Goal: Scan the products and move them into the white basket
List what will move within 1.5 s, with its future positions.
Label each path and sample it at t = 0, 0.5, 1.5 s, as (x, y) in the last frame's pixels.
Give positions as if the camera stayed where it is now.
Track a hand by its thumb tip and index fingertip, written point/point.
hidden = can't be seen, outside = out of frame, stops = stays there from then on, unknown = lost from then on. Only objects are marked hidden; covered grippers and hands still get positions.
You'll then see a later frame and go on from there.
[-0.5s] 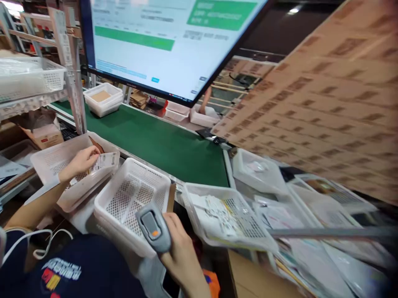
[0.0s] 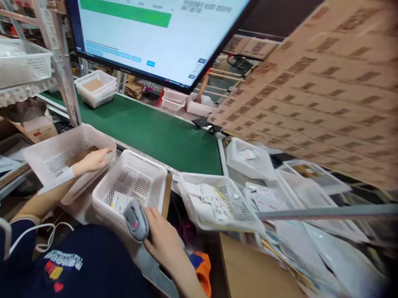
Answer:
gray handheld barcode scanner: (136, 219) (145, 232) (181, 227)
small flat brown cardboard package: (81, 156) (89, 157) (129, 193)
left hand: (106, 161)/(110, 154) (90, 156)/(83, 153) unknown
right hand: (148, 236)/(138, 213) (157, 248)/(140, 224) (176, 232)/(175, 223)

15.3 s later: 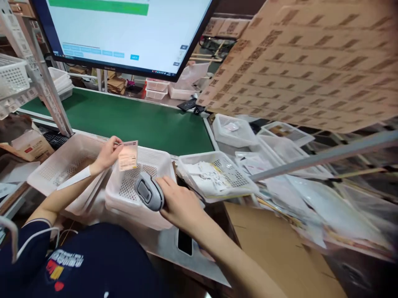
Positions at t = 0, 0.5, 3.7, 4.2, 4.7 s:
gray handheld barcode scanner: (149, 191) (190, 213) (291, 191) (192, 181) (189, 194)
small packet with white label: (128, 156) (137, 189) (137, 189) (144, 163) (151, 166)
small flat brown cardboard package: (82, 178) (84, 175) (156, 176) stops
white perforated plastic basket: (139, 180) (139, 180) (139, 180) (144, 185) (143, 188)
left hand: (119, 145)/(118, 145) (75, 175)/(72, 168) unknown
right hand: (164, 202)/(152, 184) (201, 225)/(182, 203) (237, 186)/(266, 197) (187, 188)/(187, 180) (193, 204)/(188, 191)

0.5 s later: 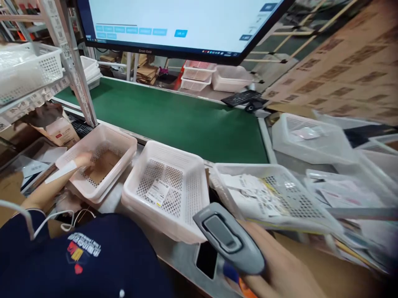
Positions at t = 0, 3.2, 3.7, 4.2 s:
gray handheld barcode scanner: (227, 238) outside (237, 199) (227, 212)
small packet with white label: (158, 192) (158, 192) (170, 164) (178, 168)
small flat brown cardboard package: (103, 166) (182, 181) stops
right hand: (241, 257)/(217, 223) (327, 226)/(395, 260) (228, 206)/(229, 197) (232, 226)/(227, 208)

